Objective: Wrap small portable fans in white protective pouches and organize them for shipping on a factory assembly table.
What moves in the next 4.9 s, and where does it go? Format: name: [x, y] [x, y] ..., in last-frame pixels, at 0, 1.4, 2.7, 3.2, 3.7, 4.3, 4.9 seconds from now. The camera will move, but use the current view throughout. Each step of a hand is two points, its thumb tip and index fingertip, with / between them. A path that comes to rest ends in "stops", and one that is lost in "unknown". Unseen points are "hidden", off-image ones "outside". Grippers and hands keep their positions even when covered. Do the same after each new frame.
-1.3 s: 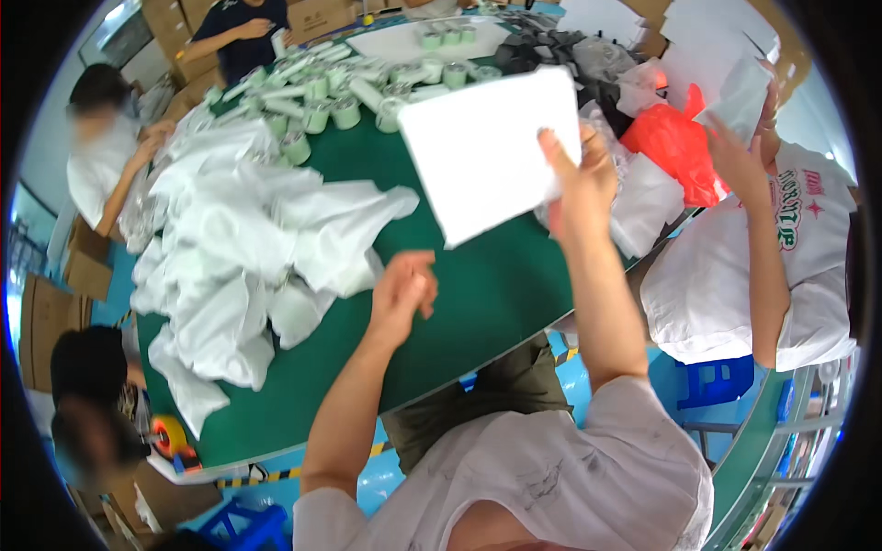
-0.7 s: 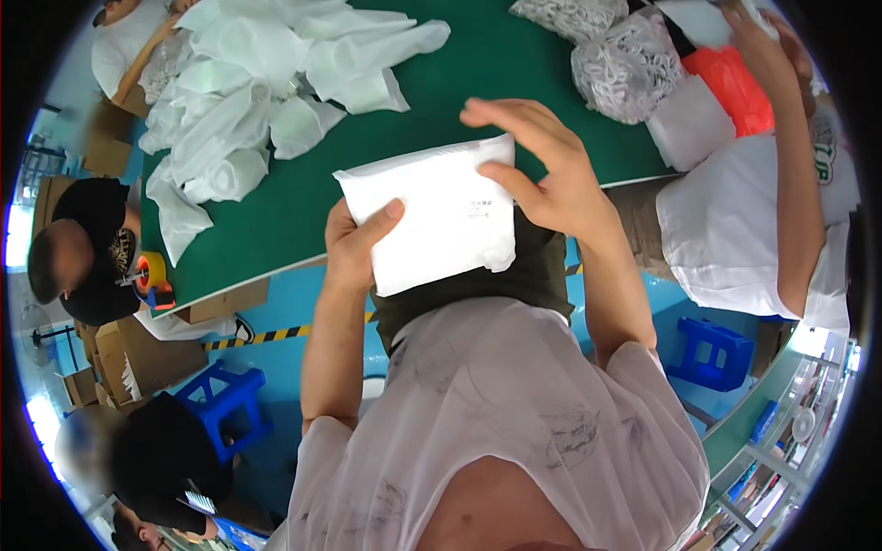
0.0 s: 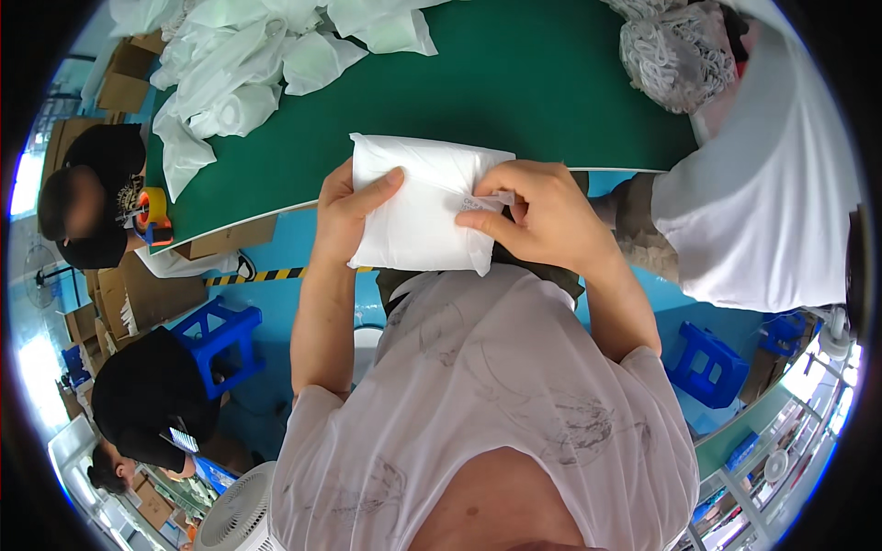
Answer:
stack of white pouches: [420, 204] [419, 184] [426, 213] [459, 245] [502, 236] [537, 229] [522, 244]
thin white outer wrapper: [425, 204] [425, 184] [429, 213] [451, 244] [407, 254] [366, 229] hidden
left hand: [396, 172]/[403, 156] [376, 154]/[375, 133] [365, 179]/[378, 163] [392, 215]/[409, 231] [349, 239]/[364, 240] [366, 234]/[367, 220] [464, 121]/[467, 107]
right hand: [472, 216]/[488, 194] [487, 203]/[532, 216] [489, 209]/[483, 204] [500, 240]/[495, 237] [535, 223]/[527, 204] [581, 225]/[565, 202] [568, 258]/[554, 226]

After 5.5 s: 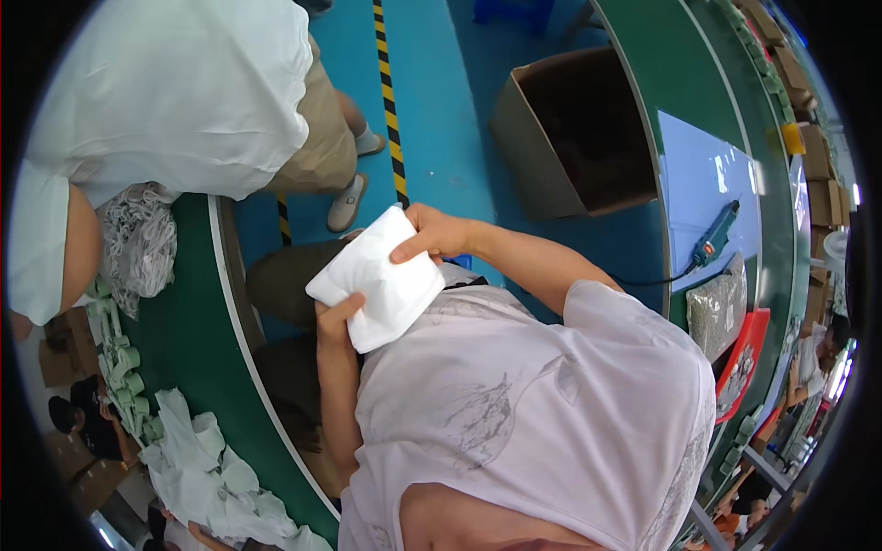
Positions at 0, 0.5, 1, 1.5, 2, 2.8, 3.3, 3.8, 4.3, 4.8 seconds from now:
stack of white pouches: [376, 280] [394, 280] [323, 273] [246, 366] [221, 449] [218, 484] [212, 460] [214, 448] [211, 454] [214, 438]
small paper label: hidden [373, 210] [639, 142] hidden hidden hidden hidden hidden hidden hidden
left hand: [357, 300]/[351, 261] [357, 298]/[371, 256] [315, 307]/[317, 271] [264, 365]/[261, 329] [233, 410]/[229, 385] [231, 434]/[230, 405] [253, 420]/[249, 400] [247, 416]/[249, 400] [230, 421]/[242, 400] [249, 415]/[255, 401]
right hand: [393, 257]/[389, 257] [393, 216]/[390, 223] [594, 128]/[598, 136] [528, 94]/[539, 88] [284, 401]/[218, 398] [220, 419]/[214, 410] [191, 407]/[187, 390] [223, 398]/[209, 401] [232, 386]/[228, 383] [169, 378]/[166, 369]

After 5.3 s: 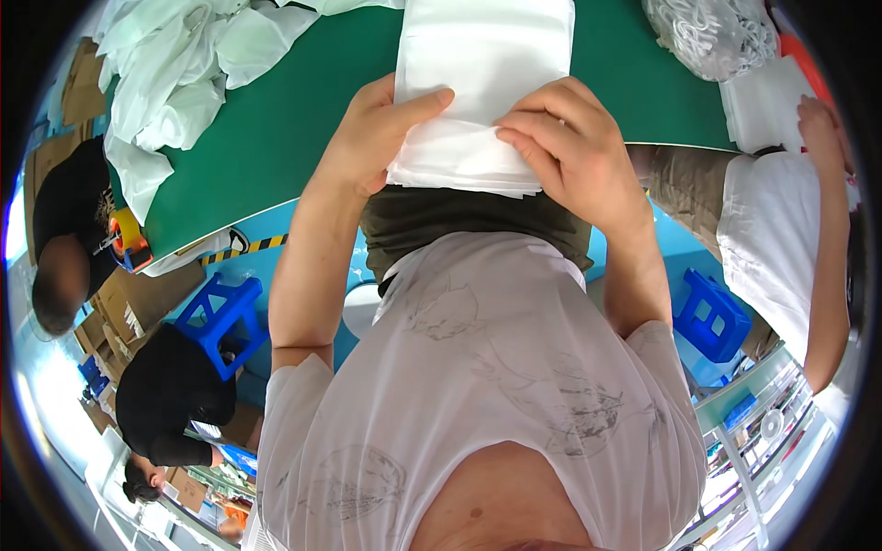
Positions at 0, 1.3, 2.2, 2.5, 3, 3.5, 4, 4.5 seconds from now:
stack of white pouches: [478, 85] [538, 33] outside outside stops
left hand: [450, 91]/[450, 88] [577, 71]/[566, 48] [477, 31]/[464, 9] outside/[523, 3] outside outside [488, 18]/[497, 7] outside
right hand: [510, 137]/[508, 122] [611, 51]/[639, 28] outside outside outside [689, 13]/[707, 18] [654, 1]/outside outside

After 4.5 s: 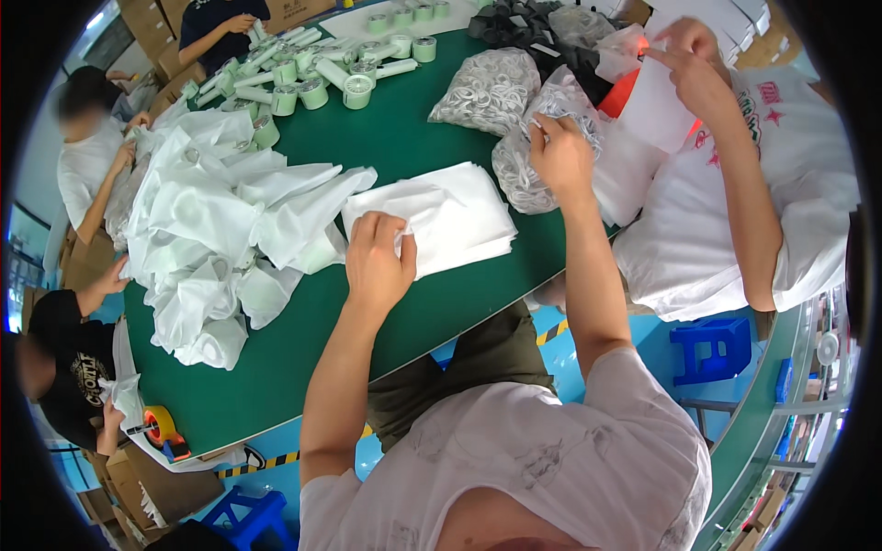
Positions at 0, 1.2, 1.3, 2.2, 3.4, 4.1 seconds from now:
white protective pouch: [404, 216] [418, 263] [420, 263] [414, 230] [405, 256] [399, 328]
white protective pouch: hidden hidden hidden [399, 134] [382, 136] [391, 215]
small coiled white cable: [543, 131] [413, 254] [415, 254] hidden hidden hidden
left hand: [406, 236]/[402, 227] [403, 214]/[394, 222] [407, 214]/[397, 220] [423, 259]/[429, 235] [372, 246]/[368, 237] [420, 291]/[408, 287]
right hand: [526, 136]/[527, 124] [425, 253]/[425, 247] [430, 250]/[431, 246] [331, 68]/[337, 62] [405, 133]/[407, 129] [431, 185]/[427, 176]

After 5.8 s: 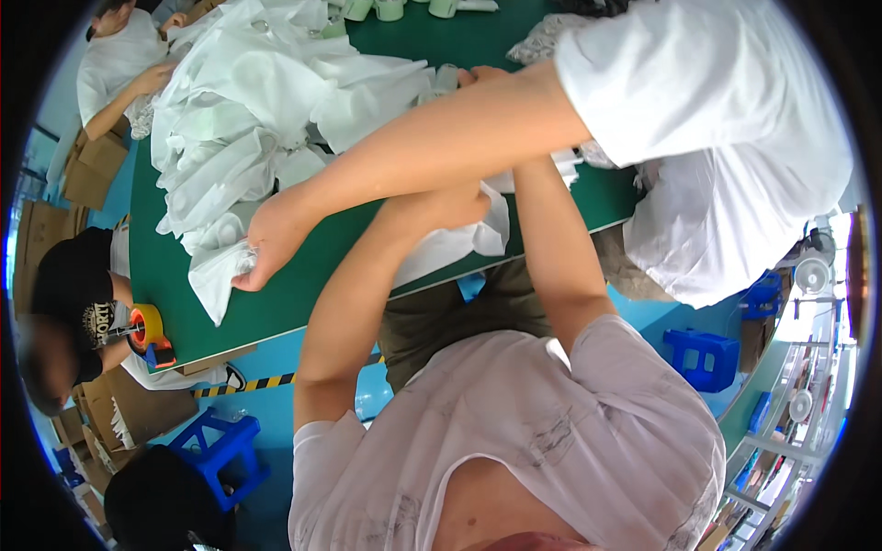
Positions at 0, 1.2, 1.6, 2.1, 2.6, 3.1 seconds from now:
white protective pouch: [455, 241] [406, 182] [415, 190] [423, 190] [400, 189] [431, 210]
mint green handheld fan: [448, 80] [444, 106] stops
mint green handheld fan: hidden hidden [442, 2] [478, 27] [456, 212] [446, 254]
left hand: [493, 189]/[480, 177] [374, 181]/[371, 169] [398, 206]/[389, 175] [389, 178]/[386, 160] [394, 180]/[396, 165] [416, 208]/[418, 184]
right hand: [360, 132]/[353, 111] outside [435, 3]/outside [476, 51]/[470, 31] [488, 234]/[482, 195] [483, 263]/[473, 233]

